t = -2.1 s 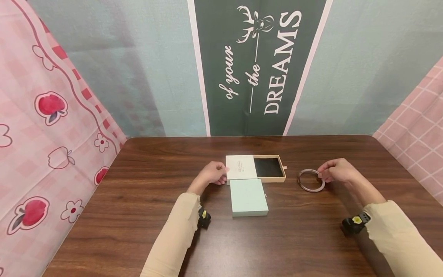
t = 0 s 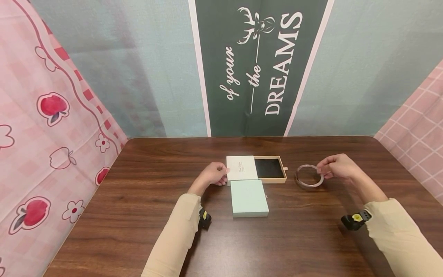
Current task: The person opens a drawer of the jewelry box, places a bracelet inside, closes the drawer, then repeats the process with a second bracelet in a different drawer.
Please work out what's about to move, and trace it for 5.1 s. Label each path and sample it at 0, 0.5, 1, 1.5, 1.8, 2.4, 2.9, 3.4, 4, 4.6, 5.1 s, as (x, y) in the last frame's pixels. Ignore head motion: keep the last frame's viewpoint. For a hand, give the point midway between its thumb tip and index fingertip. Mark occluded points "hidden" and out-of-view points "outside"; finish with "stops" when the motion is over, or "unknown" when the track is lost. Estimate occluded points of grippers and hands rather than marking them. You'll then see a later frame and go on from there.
translucent bangle bracelet: (310, 176) (309, 175) (308, 174) (305, 171) (303, 170) (300, 169) (296, 167) (292, 167) (284, 167) (279, 167) (274, 167)
right hand: (325, 171) (324, 170) (324, 168) (321, 165) (318, 164) (315, 162) (311, 161) (306, 160) (299, 160) (293, 160) (288, 161)

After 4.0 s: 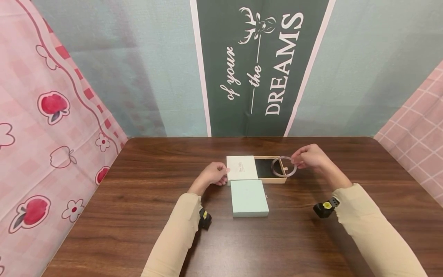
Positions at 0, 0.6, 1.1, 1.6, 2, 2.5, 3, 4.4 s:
translucent bangle bracelet: (284, 167) (279, 166) (274, 167) (271, 168) stops
right hand: (299, 160) (294, 160) (288, 161) stops

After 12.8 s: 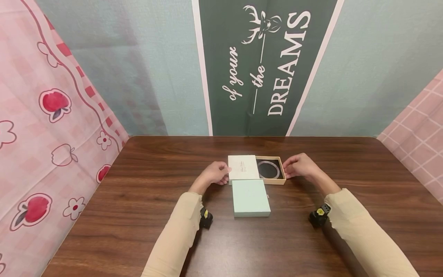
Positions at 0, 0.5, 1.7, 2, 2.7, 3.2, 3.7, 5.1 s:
right hand: (290, 170) (290, 171) (286, 169) (287, 169) (286, 170) (282, 171) (280, 171) (278, 171)

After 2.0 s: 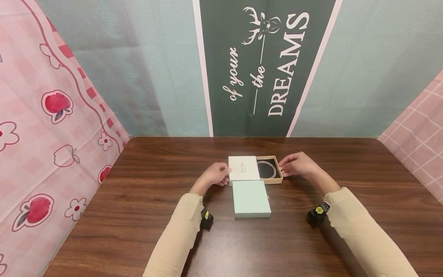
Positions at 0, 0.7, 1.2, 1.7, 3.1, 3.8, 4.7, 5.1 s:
right hand: (287, 168) (287, 170) (283, 170) (280, 170) (278, 171) (278, 170) (275, 170) (274, 170)

